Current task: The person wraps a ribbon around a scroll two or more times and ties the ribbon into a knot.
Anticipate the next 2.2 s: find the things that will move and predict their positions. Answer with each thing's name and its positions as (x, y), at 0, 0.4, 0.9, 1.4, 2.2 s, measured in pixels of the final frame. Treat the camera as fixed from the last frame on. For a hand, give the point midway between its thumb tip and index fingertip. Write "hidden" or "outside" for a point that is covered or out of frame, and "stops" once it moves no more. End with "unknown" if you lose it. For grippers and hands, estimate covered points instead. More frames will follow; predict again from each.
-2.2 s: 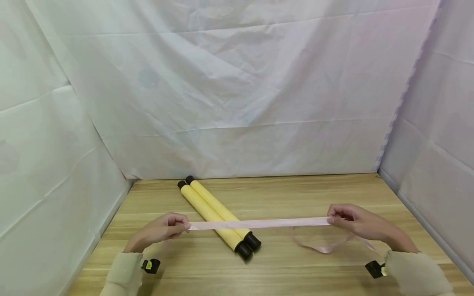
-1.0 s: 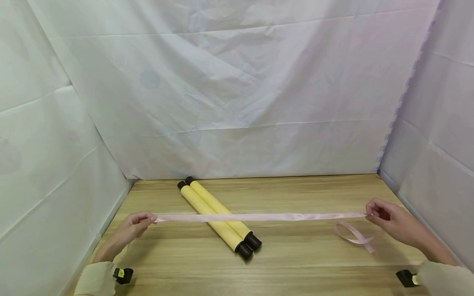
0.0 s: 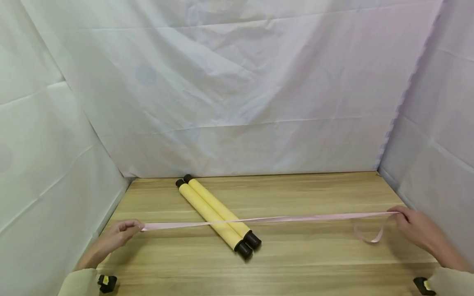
pink ribbon: (278, 219) (281, 217) (285, 238) stops
left hand: (140, 230) (134, 228) (133, 238) (141, 240) unknown
right hand: (395, 213) (437, 208) unknown

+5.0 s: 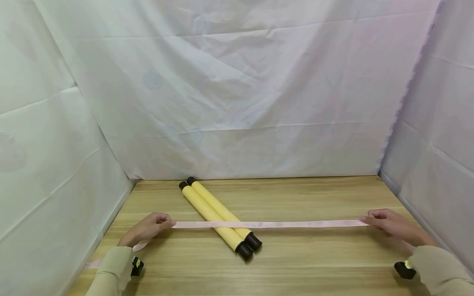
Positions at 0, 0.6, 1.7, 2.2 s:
left hand: (169, 228) (164, 230) (189, 205) unknown
right hand: (374, 225) (385, 223) (319, 210) unknown

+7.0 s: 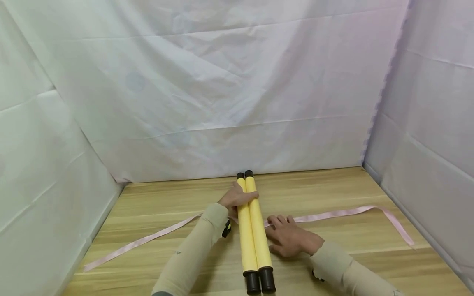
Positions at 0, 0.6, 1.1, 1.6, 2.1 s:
left hand: (245, 188) (245, 192) (244, 190) (229, 200) (231, 217)
right hand: (264, 241) (264, 243) (266, 239) (273, 224) (268, 225)

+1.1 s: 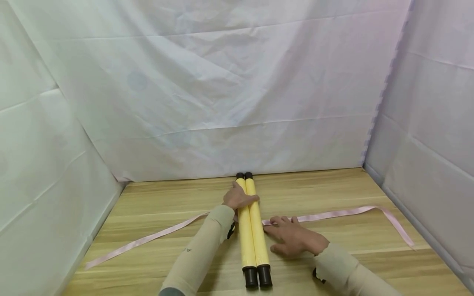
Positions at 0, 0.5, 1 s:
left hand: (245, 190) (230, 199) (232, 216)
right hand: (267, 239) (274, 224) (269, 225)

